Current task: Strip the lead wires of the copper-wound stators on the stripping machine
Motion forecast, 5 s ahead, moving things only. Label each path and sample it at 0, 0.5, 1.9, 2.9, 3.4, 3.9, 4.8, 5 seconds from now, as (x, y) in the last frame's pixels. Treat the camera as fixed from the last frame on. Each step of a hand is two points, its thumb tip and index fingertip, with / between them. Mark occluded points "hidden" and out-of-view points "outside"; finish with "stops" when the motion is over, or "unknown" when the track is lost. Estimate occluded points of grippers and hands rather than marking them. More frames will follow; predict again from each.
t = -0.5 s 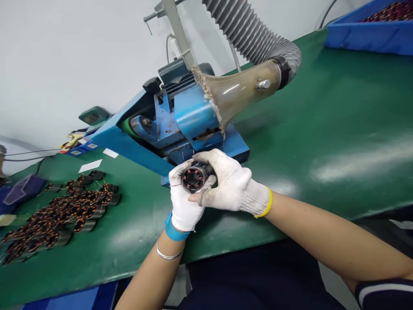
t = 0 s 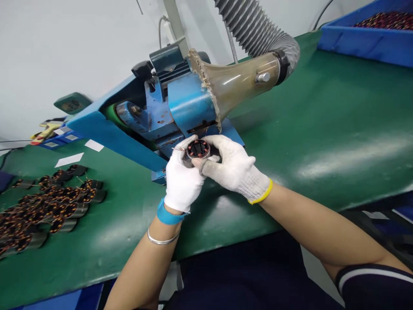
copper-wound stator: (197, 151) (206, 146) (186, 167) (186, 171) (191, 163) (197, 145) (204, 141) (200, 155)
left hand: (222, 157)/(197, 138) (229, 154)/(205, 136) (206, 175)/(186, 156) (204, 173)/(183, 157) (205, 165)/(180, 154) (206, 150)/(187, 138) (215, 150)/(193, 136) (221, 159)/(197, 141)
right hand: (194, 164)/(197, 144) (198, 158)/(203, 142) (209, 157)/(195, 135) (203, 155)/(209, 162) (190, 178)/(193, 150) (196, 145)/(196, 136) (200, 144)/(202, 132) (189, 166)/(201, 140)

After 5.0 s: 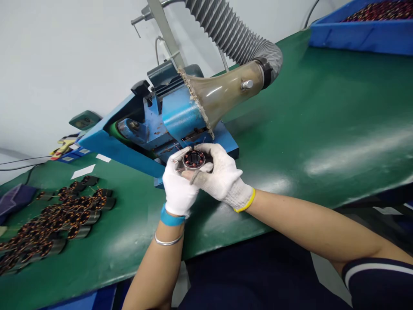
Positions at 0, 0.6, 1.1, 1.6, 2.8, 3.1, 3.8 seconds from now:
copper-wound stator: (194, 160) (200, 156) (197, 147) (197, 146) (193, 175) (194, 169) (196, 148)
left hand: (213, 163)/(190, 147) (213, 163)/(202, 145) (211, 154)/(202, 141) (211, 150)/(202, 140) (209, 173)/(191, 158) (206, 168)/(184, 155) (211, 155)/(185, 139)
right hand: (183, 171)/(195, 146) (185, 167)/(197, 147) (187, 157)/(195, 142) (188, 157)/(195, 140) (198, 158)/(194, 160) (202, 139)/(203, 141) (188, 160)/(193, 142)

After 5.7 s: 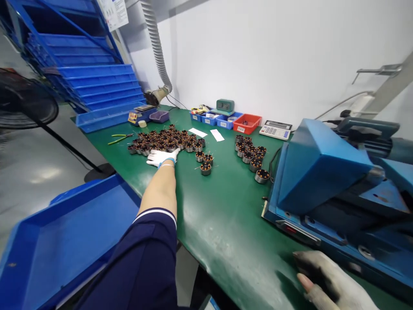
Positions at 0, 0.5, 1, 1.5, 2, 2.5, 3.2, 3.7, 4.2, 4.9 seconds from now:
copper-wound stator: (262, 177) (262, 177) (262, 177) (262, 177) (263, 182) (322, 286) (409, 267) outside outside (372, 252)
small bunch of copper-wound stators: (205, 162) (205, 162) (186, 153) (182, 149) (182, 149) hidden hidden hidden hidden hidden
left hand: (179, 144)/(161, 148) (223, 219)/(226, 193) (219, 155)/(211, 144) (229, 158)/(224, 144) (260, 187)/(261, 184) outside/(334, 274) outside/(395, 248) outside outside outside/(395, 236)

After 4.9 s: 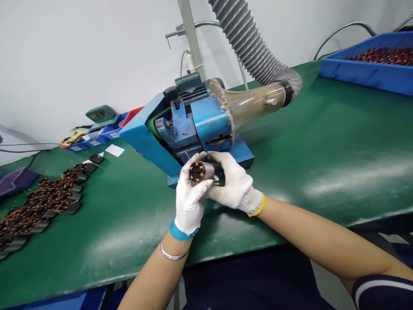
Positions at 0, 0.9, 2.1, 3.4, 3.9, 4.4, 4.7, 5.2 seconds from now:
copper-wound stator: (200, 172) (211, 179) (217, 166) (194, 175) (201, 180) (198, 180) (204, 182) (215, 176)
left hand: (213, 178)/(200, 156) (232, 184)/(211, 165) (227, 168)/(211, 157) (210, 184)/(197, 162) (214, 184)/(200, 167) (211, 183)/(197, 165) (216, 185)/(204, 168) (232, 179)/(210, 162)
right hand: (202, 187)/(205, 155) (233, 140)/(229, 150) (208, 172)/(212, 152) (212, 181)/(206, 152) (217, 181)/(203, 159) (216, 172)/(215, 169) (227, 147)/(228, 152) (226, 147)/(227, 148)

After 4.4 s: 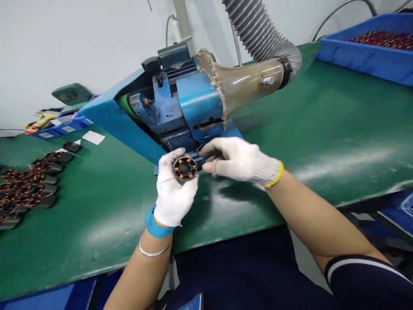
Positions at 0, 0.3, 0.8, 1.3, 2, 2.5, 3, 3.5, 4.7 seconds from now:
copper-wound stator: (185, 169) (191, 170) (203, 164) (203, 139) (200, 157) (180, 190) hidden hidden hidden
cluster of copper-wound stators: hidden hidden hidden hidden hidden hidden (125, 137) (137, 134) (133, 189)
left hand: (199, 172)/(183, 152) (204, 174)/(190, 155) (221, 167)/(198, 150) (219, 143)/(202, 131) (222, 156)/(198, 142) (196, 192)/(180, 178) (119, 192)/(93, 196) (125, 112)/(105, 112) (124, 162)/(119, 149)
right hand: (204, 160)/(203, 157) (216, 132)/(217, 138) (216, 132)/(216, 133) (205, 140)/(202, 129) (201, 161)/(198, 140) (191, 182)/(189, 164) (182, 219)/(174, 206) (183, 228)/(178, 215) (182, 221)/(174, 209)

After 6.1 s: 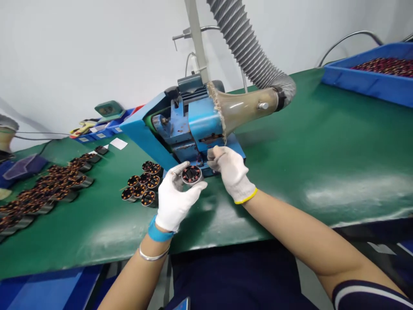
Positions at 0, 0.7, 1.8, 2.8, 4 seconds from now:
copper-wound stator: (192, 176) (210, 147) (196, 167) (205, 152) (191, 166)
left hand: (205, 182)/(188, 165) (214, 154)/(206, 145) (213, 170)/(194, 158) (216, 156)/(202, 145) (189, 179)/(195, 152)
right hand: (205, 152)/(207, 154) (201, 152)/(205, 147) (201, 169)/(196, 159) (202, 154)/(204, 145) (191, 187)/(196, 157)

